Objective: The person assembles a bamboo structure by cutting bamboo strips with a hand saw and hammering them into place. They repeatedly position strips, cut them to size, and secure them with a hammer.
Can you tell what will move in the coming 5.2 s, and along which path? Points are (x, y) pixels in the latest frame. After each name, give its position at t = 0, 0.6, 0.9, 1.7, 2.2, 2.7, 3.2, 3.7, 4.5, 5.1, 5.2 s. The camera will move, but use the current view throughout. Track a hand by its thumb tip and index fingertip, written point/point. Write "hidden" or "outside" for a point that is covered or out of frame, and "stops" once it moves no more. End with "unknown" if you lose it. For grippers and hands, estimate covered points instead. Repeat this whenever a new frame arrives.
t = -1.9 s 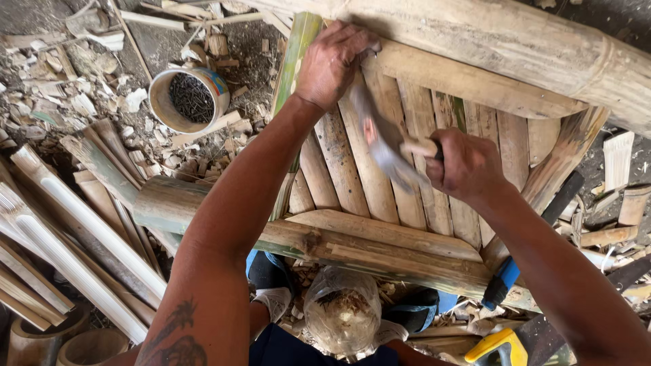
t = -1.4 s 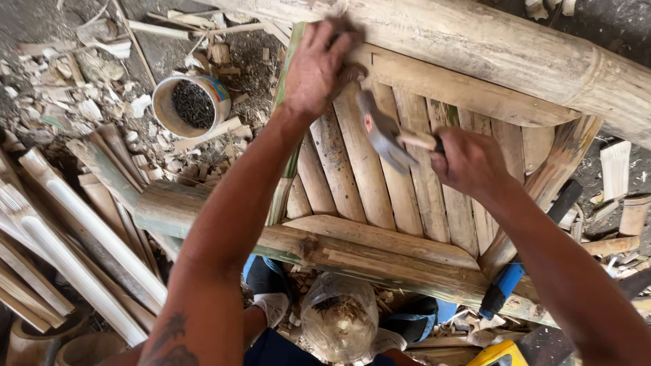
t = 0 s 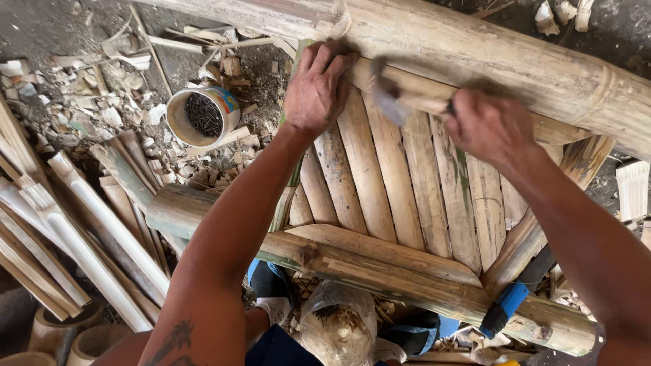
claw hammer with black grip: (427, 104) (422, 104) (423, 106) (441, 139) (530, 191) stops
machete with blue handle: (532, 272) (532, 272) (532, 272) (532, 272) (532, 272) (532, 272) (532, 272) (532, 272) (532, 272) (595, 251) (620, 275)
flat tan bamboo strip: (124, 208) (124, 208) (124, 208) (124, 208) (124, 208) (124, 208) (139, 231) (192, 202) (370, 157) (413, 328) (413, 336)
left hand: (344, 77)/(353, 55) (343, 73)/(349, 53) (344, 79)/(351, 54) (354, 97)/(369, 58) (193, 149)/(192, 145) (109, 264)/(114, 260) (147, 273)/(145, 262) (192, 251)/(207, 216) (364, 150)/(360, 110) (484, 322)/(473, 270) (495, 328)/(483, 278)
right hand: (446, 109)/(461, 114) (442, 115)/(460, 118) (447, 119)/(462, 120) (459, 141)/(468, 135) (336, 201)/(339, 186) (166, 332)/(165, 312) (173, 334)/(179, 312) (265, 270)/(255, 241) (359, 196)/(373, 178) (554, 268)/(564, 264) (570, 289)/(580, 288)

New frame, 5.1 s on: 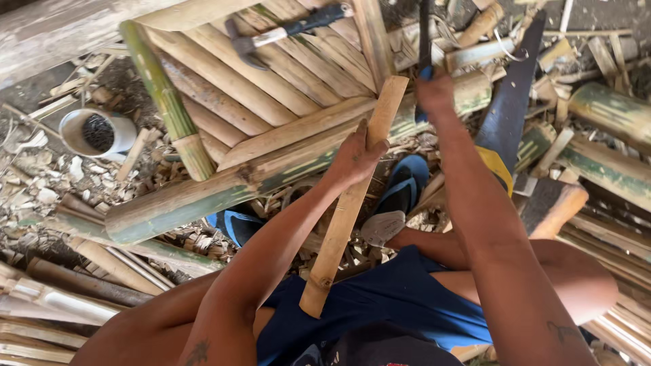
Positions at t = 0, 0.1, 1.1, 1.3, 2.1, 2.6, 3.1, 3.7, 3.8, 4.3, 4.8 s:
machete with blue handle: (425, 41) (446, 40) (470, 93) (430, 90) (449, 86) (427, 86) (422, 88) (427, 93) (428, 85) (419, 92) (416, 107)
flat tan bamboo strip: (353, 198) (356, 203) (381, 221) (379, 220) (358, 215) (345, 211) (347, 212) (346, 214) (345, 209) (342, 207) (288, 143)
left hand: (382, 149)/(360, 125) (392, 146)/(370, 123) (407, 129)/(411, 146) (407, 132)/(410, 150) (404, 133)/(400, 144) (401, 135)/(393, 147) (403, 134)/(396, 143) (407, 139)/(395, 142) (411, 148)/(394, 142) (411, 153)/(393, 138) (392, 144)/(382, 123)
right hand: (419, 77)/(428, 70) (435, 81)/(445, 75) (440, 158)/(452, 150) (425, 147)/(442, 139) (441, 141)/(444, 145) (425, 149)/(435, 146) (420, 143)/(432, 136) (417, 146)/(429, 140) (419, 145)/(432, 138) (413, 146)/(425, 141) (424, 146)/(437, 139)

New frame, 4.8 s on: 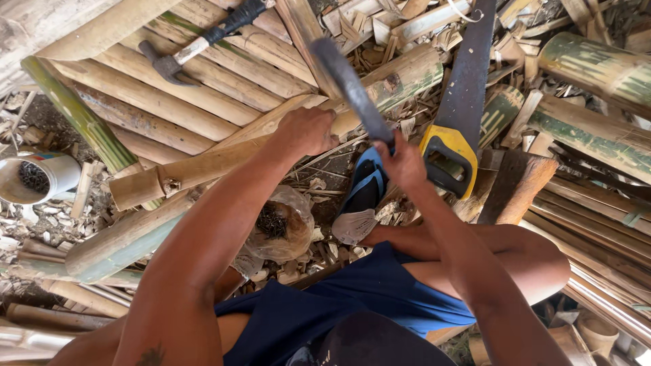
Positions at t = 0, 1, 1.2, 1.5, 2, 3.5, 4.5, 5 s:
machete with blue handle: (361, 102) (237, 115) (235, 120) (233, 115) (250, 164) (359, 97) (381, 74) (381, 60)
flat tan bamboo strip: (236, 156) (143, 157) (138, 158) (141, 153) (134, 164) (171, 145) (359, 137) (362, 138)
left hand: (340, 145)/(328, 123) (149, 132)/(91, 115) (137, 124)/(83, 107) (139, 133)/(84, 107) (131, 128)/(72, 106) (144, 136)/(153, 123) (348, 172)/(342, 154) (357, 173)/(353, 153)
right hand: (376, 141)/(390, 131) (257, 150)/(266, 147) (253, 154)/(261, 150) (253, 152)/(261, 149) (280, 173)/(282, 165) (380, 147)/(388, 146) (387, 128)/(396, 115) (390, 119)/(403, 105)

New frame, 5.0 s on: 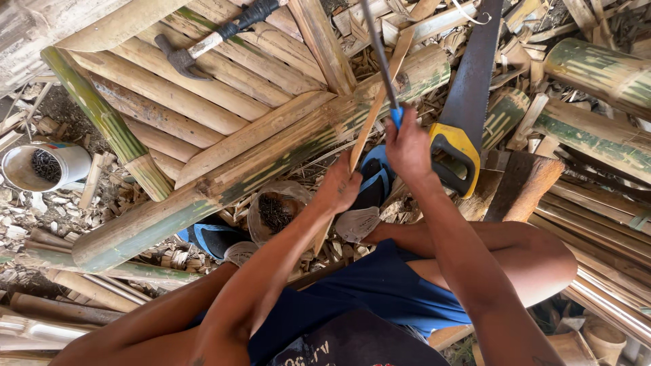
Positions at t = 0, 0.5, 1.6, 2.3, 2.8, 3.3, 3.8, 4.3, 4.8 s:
machete with blue handle: (382, 63) (432, 53) (372, 52) (418, 58) (401, 70) (378, 79) (375, 82) (374, 74) (374, 77)
flat tan bamboo strip: (361, 140) (384, 125) (328, 125) (271, 125) (309, 92) (313, 108) (320, 106) (301, 92) (308, 92)
left hand: (355, 175)/(352, 155) (374, 153)/(370, 129) (340, 138)/(330, 122) (325, 123)/(329, 102) (329, 110)/(327, 105) (331, 118)/(333, 107) (331, 116)/(332, 109) (333, 110)/(335, 107) (337, 104)/(338, 104)
right hand: (390, 122)/(403, 108) (409, 104)/(426, 92) (389, 105)/(395, 90) (412, 106)/(418, 96) (414, 132)/(428, 114) (400, 133)/(413, 120) (394, 131)/(405, 121) (384, 124)/(395, 118) (387, 124)/(400, 117)

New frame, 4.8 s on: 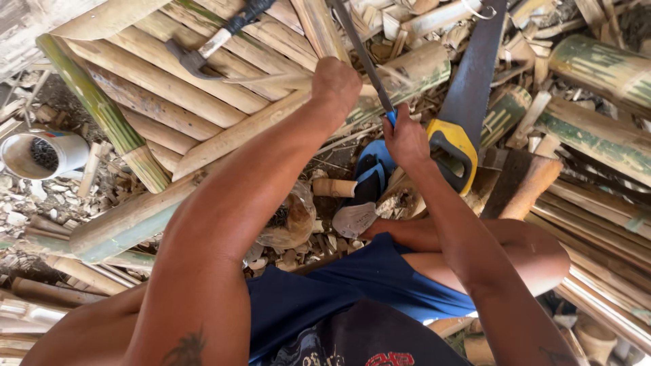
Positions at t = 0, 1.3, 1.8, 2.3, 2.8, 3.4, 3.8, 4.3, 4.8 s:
machete with blue handle: (368, 66) (366, 62) (368, 65) (372, 67) (377, 89) (300, 70) (284, 70) (293, 70) (286, 53)
flat tan bamboo strip: (300, 81) (287, 65) (288, 68) (291, 77) (290, 131) (147, 99) (146, 107) (145, 92) (128, 109)
left hand: (330, 94)/(331, 94) (325, 86)/(324, 80) (324, 84)/(325, 78) (325, 84)/(325, 81) (327, 124)/(324, 105) (169, 126)/(168, 113) (163, 136)/(175, 110) (172, 138)/(144, 95) (165, 138)/(100, 100)
right hand: (381, 115)/(394, 107) (380, 115)/(392, 108) (381, 117)/(395, 108) (381, 117)/(395, 108) (366, 128)/(365, 130) (303, 130)/(311, 127) (288, 133)/(294, 131) (294, 133)/(301, 129) (291, 114)/(296, 87)

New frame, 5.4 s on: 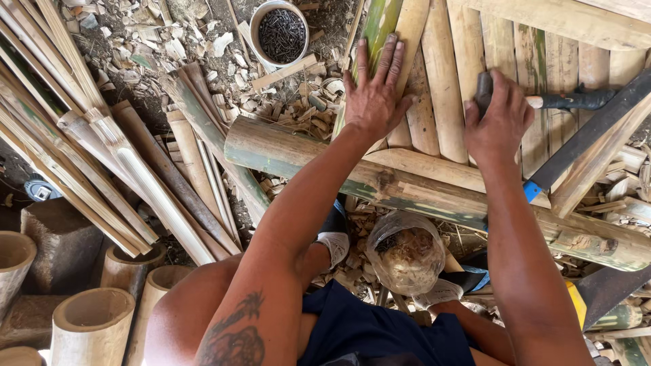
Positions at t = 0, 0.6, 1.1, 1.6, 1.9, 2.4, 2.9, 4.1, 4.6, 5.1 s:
claw hammer with black grip: (539, 102) (541, 108) (504, 154) (511, 224) (505, 235) (533, 173) (466, 97) (454, 60) (469, 82) (458, 63)
left hand: (414, 98)/(402, 43) (409, 86)/(397, 43) (360, 106)/(355, 100) (407, 262)/(407, 257) (414, 258)/(417, 254) (408, 80)/(416, 76) (404, 13)/(402, 5) (407, 14)/(407, 7) (393, 35)/outside (389, 39)/outside
right hand: (468, 111)/(495, 72) (497, 131)/(494, 106) (492, 145)/(495, 134) (499, 217)/(492, 199) (489, 227)/(479, 224) (505, 192)/(507, 173) (458, 125)/(461, 116) (445, 91)/(448, 91) (448, 88)/(451, 83) (438, 84)/(441, 81)

